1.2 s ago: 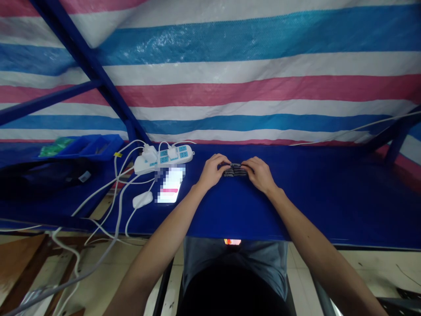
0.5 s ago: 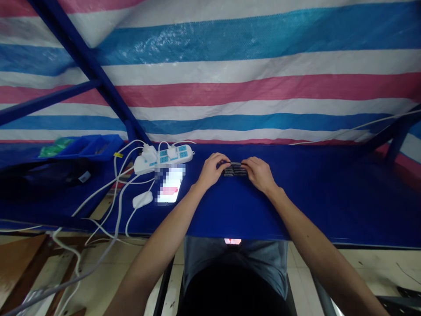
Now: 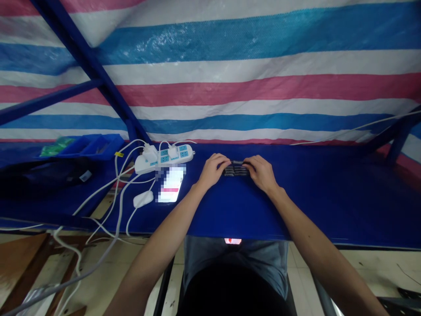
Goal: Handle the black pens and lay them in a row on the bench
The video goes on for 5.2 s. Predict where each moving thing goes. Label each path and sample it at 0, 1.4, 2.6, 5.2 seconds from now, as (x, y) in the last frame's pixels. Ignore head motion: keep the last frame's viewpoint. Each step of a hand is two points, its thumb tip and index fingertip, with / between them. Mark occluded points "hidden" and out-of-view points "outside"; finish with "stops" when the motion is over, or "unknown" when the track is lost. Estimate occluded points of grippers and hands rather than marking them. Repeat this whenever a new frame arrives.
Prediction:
right hand: (244, 164)/(242, 164) (243, 165)/(243, 165) (241, 166)/(242, 166) (226, 245)/(222, 241)

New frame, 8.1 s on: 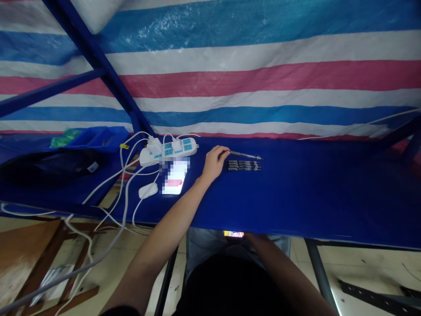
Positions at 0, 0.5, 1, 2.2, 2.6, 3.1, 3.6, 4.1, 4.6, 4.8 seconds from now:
left hand: (229, 152)/(231, 152) (229, 152)/(231, 152) (230, 152)/(232, 153) (239, 152)/(240, 155) (241, 153)/(242, 150) (239, 157)/(239, 154) stops

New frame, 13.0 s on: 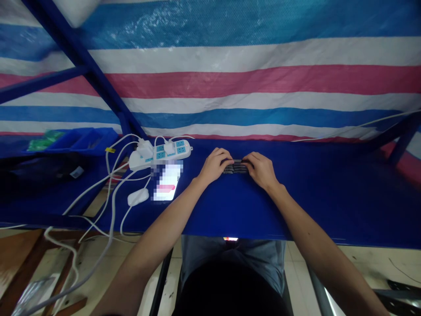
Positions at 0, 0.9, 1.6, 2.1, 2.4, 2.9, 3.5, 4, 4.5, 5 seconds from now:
black pen: (236, 173) (236, 173) (236, 173) (236, 173) (236, 173) (237, 174) (247, 154) (247, 156) (238, 160) (238, 159)
left hand: (233, 160)/(233, 161) (231, 156)/(233, 156) (231, 156)/(232, 155) (226, 158)/(228, 159) (227, 158)/(229, 159) (228, 160)/(232, 158) (238, 172)/(239, 162) (231, 157)/(231, 147) (233, 160)/(233, 162) (232, 158)/(232, 160)
right hand: (244, 162)/(242, 162) (249, 153)/(247, 155) (263, 144)/(254, 154) (251, 159)/(248, 160) (244, 162)/(246, 161) (239, 176)/(241, 176) (250, 156)/(248, 161) (251, 158)/(246, 157) (245, 161)/(238, 161) (244, 161)/(238, 159)

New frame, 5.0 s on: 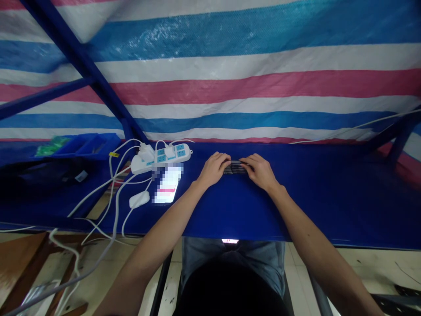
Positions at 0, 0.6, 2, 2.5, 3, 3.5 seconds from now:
left hand: (230, 161)/(231, 163) (229, 159)/(229, 164) (224, 154)/(223, 164) (220, 151)/(222, 156) (229, 158)/(226, 167) (230, 160)/(232, 157)
right hand: (242, 164)/(237, 162) (243, 163)/(239, 162) (246, 160)/(241, 159) (250, 157)/(247, 157) (244, 162)/(240, 161) (244, 161)/(241, 162)

